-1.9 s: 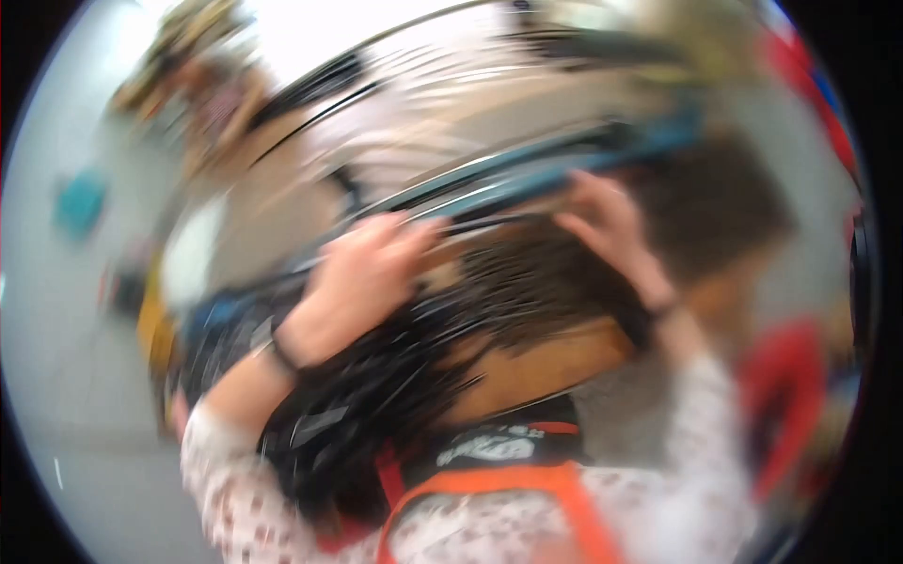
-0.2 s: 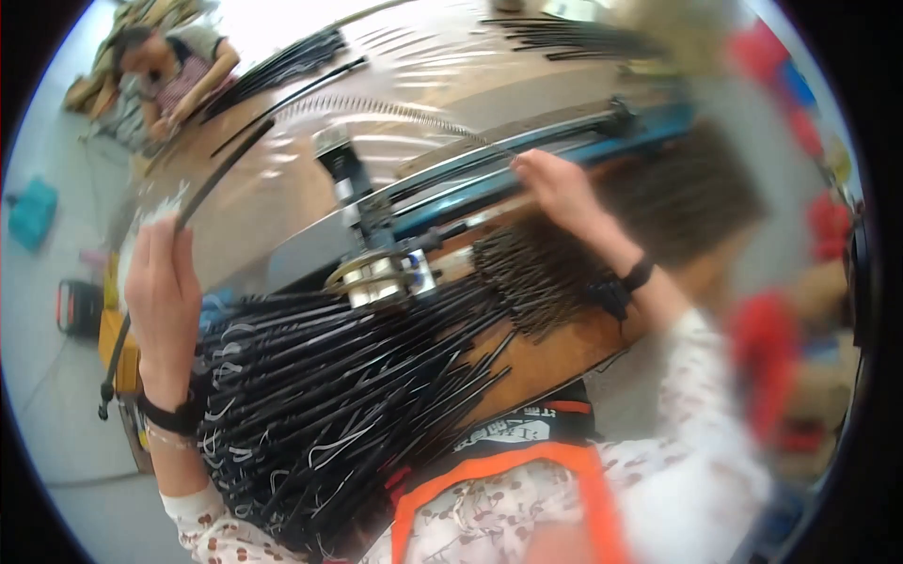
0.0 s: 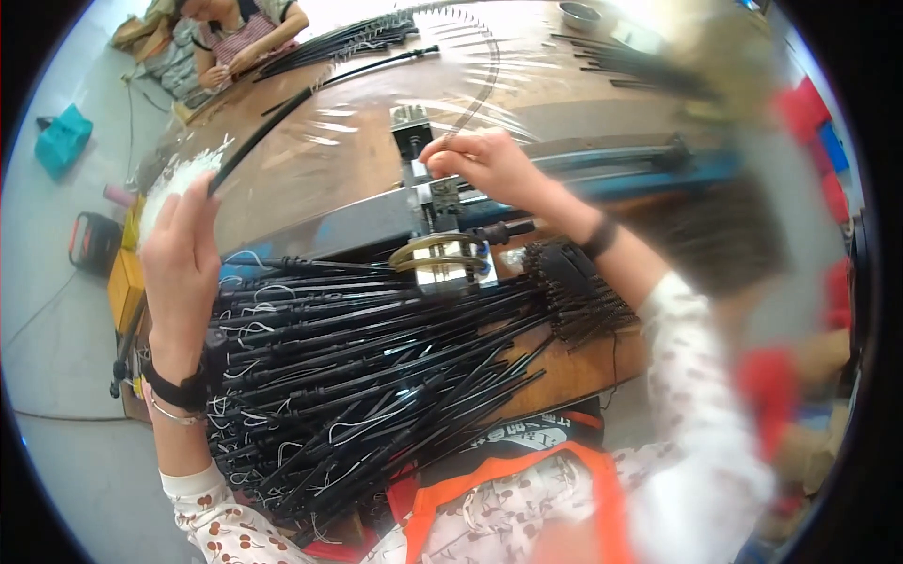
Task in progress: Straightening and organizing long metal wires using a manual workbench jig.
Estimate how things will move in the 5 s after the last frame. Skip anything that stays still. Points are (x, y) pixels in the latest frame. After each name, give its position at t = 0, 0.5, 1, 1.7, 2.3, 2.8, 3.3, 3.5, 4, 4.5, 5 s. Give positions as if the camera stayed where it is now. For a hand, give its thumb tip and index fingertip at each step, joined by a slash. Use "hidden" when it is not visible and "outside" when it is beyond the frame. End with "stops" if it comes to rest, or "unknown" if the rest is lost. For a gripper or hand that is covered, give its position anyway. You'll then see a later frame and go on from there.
black umbrella shaft: (198, 204) (187, 272) (282, 216) (283, 228) (324, 218) (333, 207) (288, 215) (291, 201) stops
black umbrella shaft: hidden hidden hidden hidden hidden hidden hidden hidden (279, 280) (407, 332) (524, 286)
long metal coil spring: (459, 14) (304, 83) (512, 161) hidden hidden hidden hidden hidden hidden hidden (684, 258)
metal sliding carriage of the jig: (672, 152) (672, 152) (660, 137) (657, 150) (666, 151) stops
left hand: (203, 207)/(204, 176) (192, 265)/(189, 244) (333, 212)/(341, 197) (392, 202)/(387, 203) (390, 191)/(378, 196) (392, 189)/(383, 193) (321, 193)/(319, 180) (337, 238)/(337, 235) (363, 293)/(375, 278) (431, 333)/(471, 293) (549, 293)/(570, 275)
right hand: (435, 163)/(430, 163) (370, 195)/(385, 188) (631, 140)/(634, 142) (647, 158)/(648, 156) (581, 231)/(577, 218) (519, 227)/(518, 215) (574, 260)/(571, 255) (566, 260)/(560, 254) (548, 275)/(542, 272) (560, 289)/(552, 272) (618, 275)/(615, 245)

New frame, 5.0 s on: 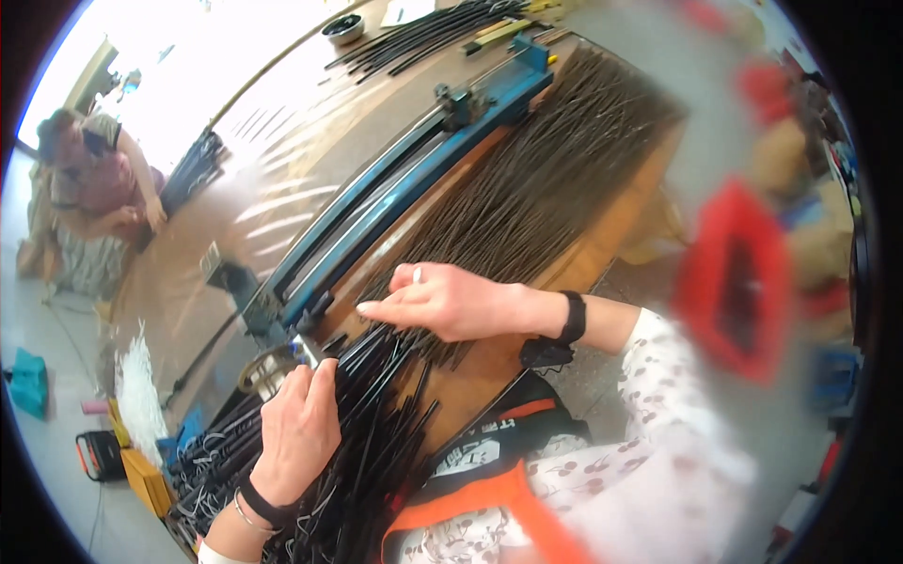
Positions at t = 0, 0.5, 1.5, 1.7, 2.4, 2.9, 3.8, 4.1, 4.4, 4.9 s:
black umbrella shaft: (289, 402) (301, 213) (243, 258) (273, 241) (273, 243) (217, 332) (130, 485) (136, 469) (148, 458) (167, 420)
long metal coil spring: (487, 247) (483, 139) (478, 164) (491, 164) (461, 201) (437, 231) (125, 271) (132, 291) (243, 289) hidden
left hand: (328, 386)/(336, 362) (315, 231)/(323, 204) (301, 249)/(311, 225) (315, 243)/(326, 211) (296, 244)/(314, 205) (246, 316)/(253, 284) (133, 463)/(118, 446) (144, 454)/(132, 439) (164, 424)/(155, 408) (218, 349)/(215, 351)
right hand: (407, 319)/(363, 308) (442, 168)/(427, 128) (401, 200)/(400, 192) (402, 199)/(397, 179) (414, 191)/(405, 148) (335, 266)/(314, 236) (212, 339)/(215, 329) (223, 349)/(226, 339) (297, 222)/(293, 225) (399, 144)/(397, 139)

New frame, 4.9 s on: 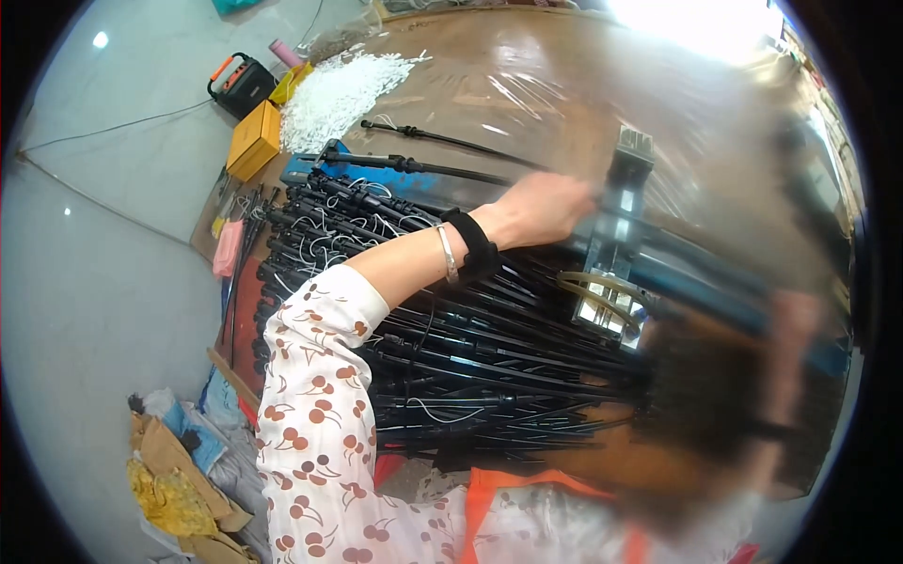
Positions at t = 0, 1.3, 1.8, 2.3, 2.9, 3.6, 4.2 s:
black umbrella shaft: (459, 173) (521, 186) (482, 152) (482, 160) stops
black umbrella shaft: hidden hidden hidden (502, 347) (510, 339) (768, 288) (725, 238)
long metal coil spring: hidden hidden hidden hidden hidden (800, 399) (816, 339)
left hand: (587, 213)/(575, 206) (593, 208)/(589, 204) (518, 174)/(526, 168) (566, 362)/(572, 358) (618, 374)/(637, 365) (778, 322)/(788, 317) (765, 281)/(765, 265)
right hand: (782, 300)/(784, 297) (667, 309)/(674, 293) (687, 374)/(691, 370) (651, 378)/(654, 372) (704, 384)/(698, 368) (780, 368)/(807, 343) (807, 346)/(814, 326)

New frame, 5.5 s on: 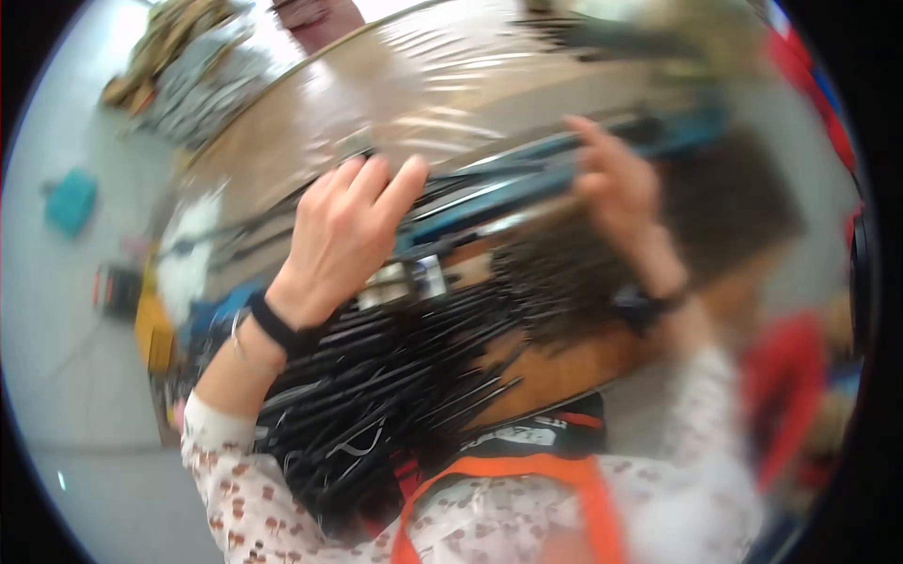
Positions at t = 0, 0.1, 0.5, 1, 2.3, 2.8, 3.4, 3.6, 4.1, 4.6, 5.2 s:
black umbrella shaft: (353, 197) (280, 159) (135, 259) (176, 303) (281, 257) (285, 248) (252, 224) (267, 227) (280, 227) stops
black umbrella shaft: hidden hidden hidden hidden hidden hidden hidden hidden (387, 378) (411, 353) (410, 340)
long metal coil spring: (607, 158) (535, 80) (346, 27) (255, 139) hidden hidden hidden hidden hidden hidden hidden
metal sliding carriage of the jig: (642, 130) (642, 130) (642, 130) (642, 130) (581, 131) (646, 127) stops
left hand: (384, 179)/(410, 156) (293, 152)/(304, 128) (117, 254)/(109, 234) (163, 292)/(157, 275) (331, 223)/(328, 225) (338, 213)/(328, 218) (287, 225)/(291, 213) (276, 233)/(278, 226) (439, 358)/(439, 352) (442, 344)/(451, 324) (443, 337)/(456, 312)
right hand: (584, 163)/(576, 122) (611, 158)/(603, 127) (342, 186)/(341, 181) (332, 216)/(337, 210) (549, 163)/(535, 151) (481, 233)/(465, 216) (532, 325)/(519, 312) (529, 313)/(525, 304) (515, 306)/(524, 301) (546, 305)/(545, 279) (613, 304)/(613, 297)

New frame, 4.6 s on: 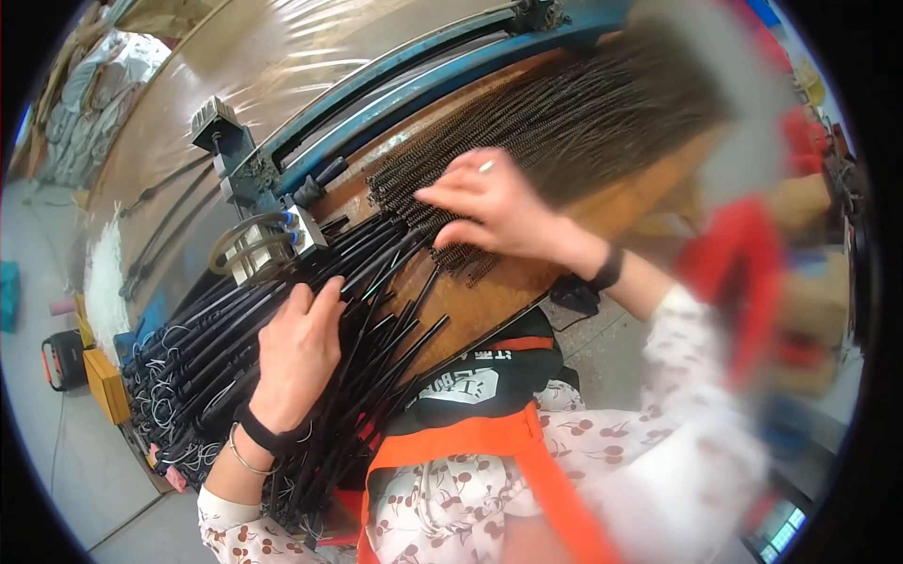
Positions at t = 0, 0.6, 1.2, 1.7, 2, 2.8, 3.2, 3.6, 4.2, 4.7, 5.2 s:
black umbrella shaft: (303, 331) (295, 316) (304, 309) (267, 150) (312, 110) (190, 213) (14, 316) (68, 345) (138, 286) (154, 273) (167, 267)
long metal coil spring: hidden (566, 204) (559, 199) (604, 80) (623, 84) (489, 82) (139, 44) (95, 88) (318, 94) hidden hidden
metal sliding carriage of the jig: (536, 14) (536, 14) (536, 14) (536, 14) (536, 14) (536, 14) (536, 14) (536, 14) outside outside (524, 14)
left hand: (335, 309)/(337, 284) (332, 302)/(336, 270) (350, 303)/(365, 256) (365, 113)/(398, 76) (434, 58)/(457, 32) (206, 169)/(222, 124) unknown
right hand: (444, 231)/(436, 201) (534, 211)/(532, 203) (461, 237)/(454, 217) (573, 90)/(589, 35) (562, 72)/(564, 26) (341, 100)/(316, 52) (220, 125)/(221, 124) (185, 204)/(191, 193) (436, 5)/(431, 5) (483, 5)/outside (397, 96)/(372, 84)

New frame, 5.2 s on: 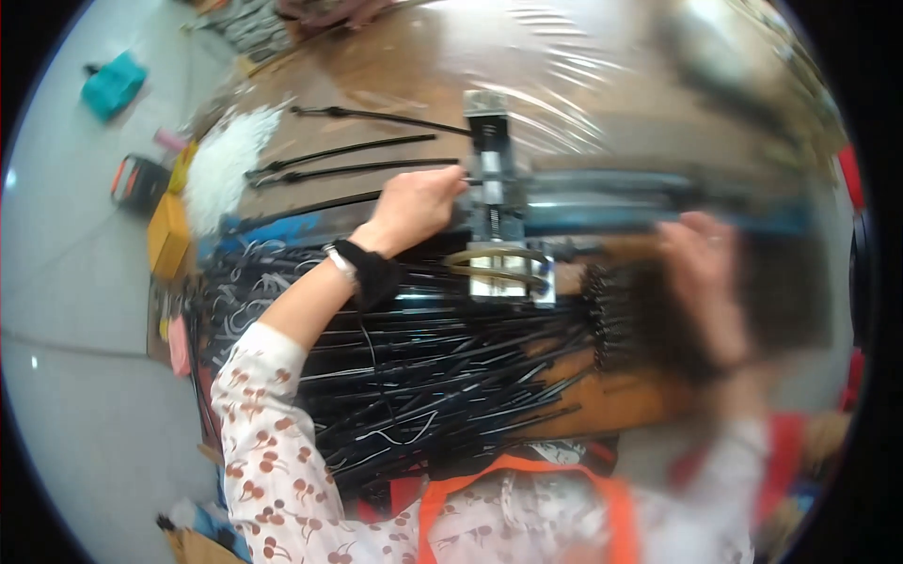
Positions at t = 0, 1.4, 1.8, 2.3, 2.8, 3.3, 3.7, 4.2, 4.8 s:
black umbrella shaft: (353, 200) (361, 174) (361, 174) hidden hidden hidden hidden hidden hidden
black umbrella shaft: hidden (450, 399) (431, 420) (602, 317) (687, 223) (617, 203) (309, 102) (219, 230) (351, 186)
long metal coil spring: hidden hidden hidden (725, 334) (766, 294) (751, 291) (653, 51) (413, 30) (620, 177)
metal sliding carriage of the jig: (705, 186) (705, 186) (705, 186) (705, 186) (705, 186) (705, 186) (705, 186) (705, 186) (744, 194)
left hand: (464, 186)/(452, 186) (506, 389)/(506, 382) (534, 400)/(543, 380) (622, 319)/(646, 310) (691, 230)/(715, 223) (625, 209)/(663, 205) (335, 85)/(352, 47) (234, 222)/(235, 192) (461, 182)/(458, 174)
right hand: (676, 241)/(672, 224) (616, 367)/(613, 353) (622, 370)/(613, 360) (670, 331)/(697, 293) (744, 267)/(764, 237) (701, 255)/(721, 230) (615, 184)/(608, 177) (446, 186)/(456, 181) (726, 196)/(725, 193)

